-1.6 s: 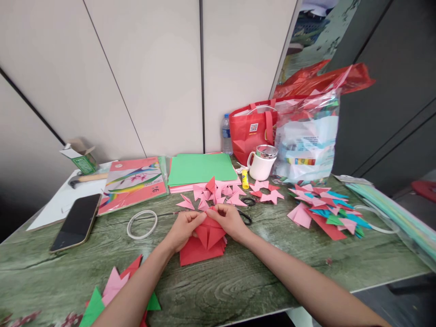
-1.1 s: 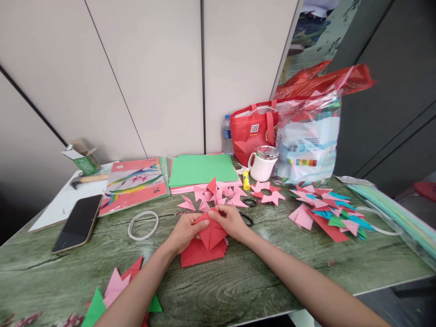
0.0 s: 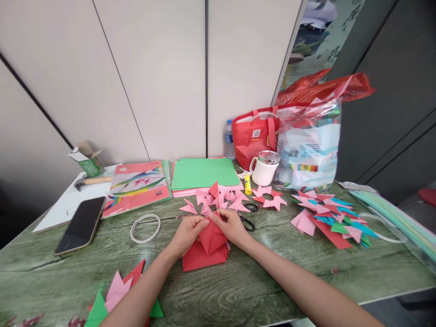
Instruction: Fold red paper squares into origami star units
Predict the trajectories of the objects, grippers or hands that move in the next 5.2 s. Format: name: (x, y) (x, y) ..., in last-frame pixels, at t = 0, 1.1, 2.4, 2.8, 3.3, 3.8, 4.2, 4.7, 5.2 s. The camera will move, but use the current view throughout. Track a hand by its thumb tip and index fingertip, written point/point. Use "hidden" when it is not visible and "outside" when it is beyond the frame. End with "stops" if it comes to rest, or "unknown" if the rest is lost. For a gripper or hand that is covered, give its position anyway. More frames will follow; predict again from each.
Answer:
red origami paper unit: (212, 236) (209, 232) (205, 217) (206, 216) (206, 216) (208, 214) (207, 213) (212, 220) (210, 221)
left hand: (212, 221)/(206, 232) (207, 218)/(205, 231) (202, 212)/(205, 210) (204, 214)/(200, 204) (202, 211)/(205, 213) (198, 209)/(203, 212) (200, 210)/(203, 210) (205, 215)/(209, 216) (205, 216)/(209, 216)
right hand: (210, 214)/(219, 224) (212, 213)/(212, 220) (214, 216)/(218, 212) (214, 215)/(214, 213) (214, 216)/(213, 211) (214, 216)/(214, 208) (211, 223)/(212, 212) (217, 212)/(216, 208) (216, 217)/(212, 205)

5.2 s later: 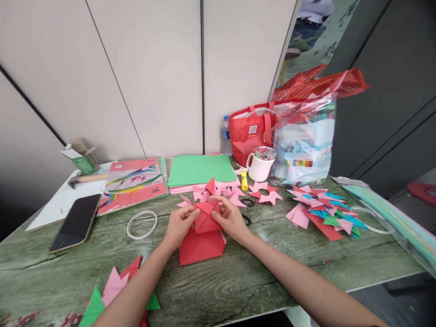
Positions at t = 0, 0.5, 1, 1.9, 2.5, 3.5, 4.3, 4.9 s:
red origami paper unit: (206, 216) (207, 213) (206, 217) (202, 203) stops
left hand: (201, 212)/(205, 211) (207, 216)/(207, 213) (204, 214)/(204, 214) (195, 210)/(198, 201) (199, 217)/(203, 210) (202, 213)/(200, 208) (203, 214)/(202, 208) (203, 214)/(201, 211)
right hand: (212, 212)/(208, 201) (214, 207)/(215, 205) (210, 211)/(210, 201) (211, 214)/(209, 199) (210, 216)/(211, 210) (207, 216)/(217, 208) (207, 216)/(218, 203) (206, 217)/(216, 201)

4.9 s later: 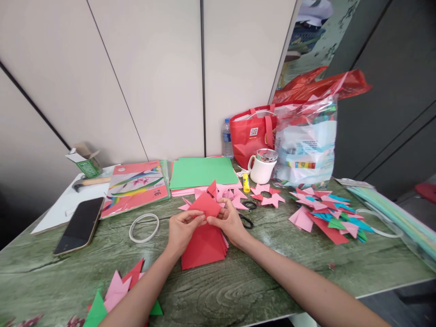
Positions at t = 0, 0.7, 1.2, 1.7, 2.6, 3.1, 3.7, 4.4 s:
red origami paper unit: (205, 206) (208, 208) (210, 213) (208, 212) (204, 213) (207, 217) (206, 221) (203, 222)
left hand: (205, 217)/(203, 214) (207, 218)/(203, 219) (209, 220)/(206, 219) (208, 219)/(206, 215) (204, 216)/(202, 214) (207, 219)/(204, 213) (203, 214)/(202, 215) (198, 209)/(204, 217)
right hand: (208, 220)/(218, 204) (208, 218)/(209, 214) (209, 218)/(208, 215) (210, 226)/(209, 215) (213, 213)/(216, 207) (204, 227)/(204, 206) (207, 222)/(207, 216) (206, 224)/(208, 225)

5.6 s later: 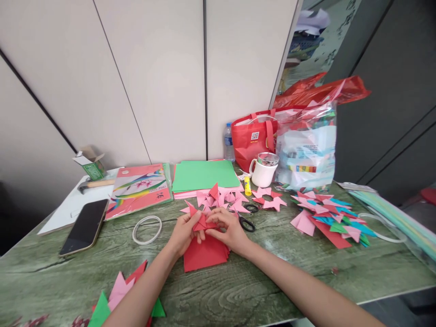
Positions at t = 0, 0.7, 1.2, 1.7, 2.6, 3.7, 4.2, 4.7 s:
red origami paper unit: (201, 221) (207, 214) (203, 218) (205, 222) (204, 221) (209, 217) stops
left hand: (204, 213)/(208, 218) (205, 214)/(207, 218) (209, 219)/(208, 224) (207, 216)/(206, 232) (209, 218)/(205, 229) (212, 223)/(210, 224) (213, 224)/(210, 224) (214, 227)/(210, 223)
right hand: (208, 232)/(206, 224) (212, 220)/(212, 217) (208, 229)/(210, 220) (207, 228)/(208, 225) (210, 226)/(213, 221) (213, 221)/(212, 215) (212, 222)/(210, 216) (212, 222)/(207, 212)

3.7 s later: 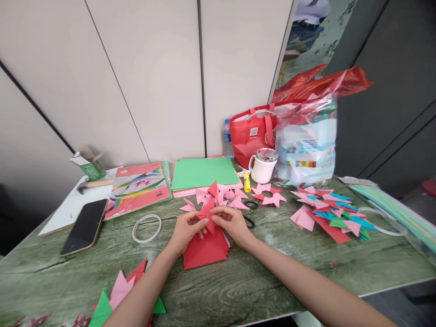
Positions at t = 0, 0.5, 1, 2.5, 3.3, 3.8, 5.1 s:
left hand: (210, 220)/(208, 222) (211, 222)/(208, 222) (212, 224)/(209, 221) (209, 218)/(209, 213) (207, 216)/(211, 216) (206, 216)/(209, 221) (204, 215)/(199, 224)
right hand: (212, 218)/(210, 213) (211, 220)/(209, 214) (211, 220)/(206, 210) (212, 218)/(209, 215) (210, 220)/(210, 219) (209, 221)/(210, 220) (209, 221)/(214, 227)

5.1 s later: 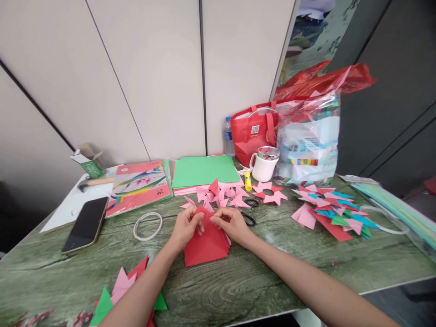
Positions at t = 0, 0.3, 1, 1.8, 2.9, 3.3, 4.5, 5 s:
red origami paper unit: (204, 214) (206, 214) (221, 196) (237, 189) stops
red paper square: (206, 243) (206, 243) (206, 243) (203, 242) (209, 212) (198, 216) (209, 206) (208, 211)
left hand: (205, 213)/(200, 222) (208, 215)/(205, 221) (201, 211)/(202, 212) (196, 209)/(199, 206) (196, 206)/(195, 220) (191, 205)/(191, 203) (205, 214)/(205, 210) (202, 210)/(197, 194)
right hand: (210, 218)/(215, 224) (210, 217)/(209, 218) (227, 198)/(223, 197) (210, 273)/(195, 238) (228, 204)/(226, 198) (223, 221)/(207, 212) (217, 210)/(215, 215) (213, 217)/(214, 204)

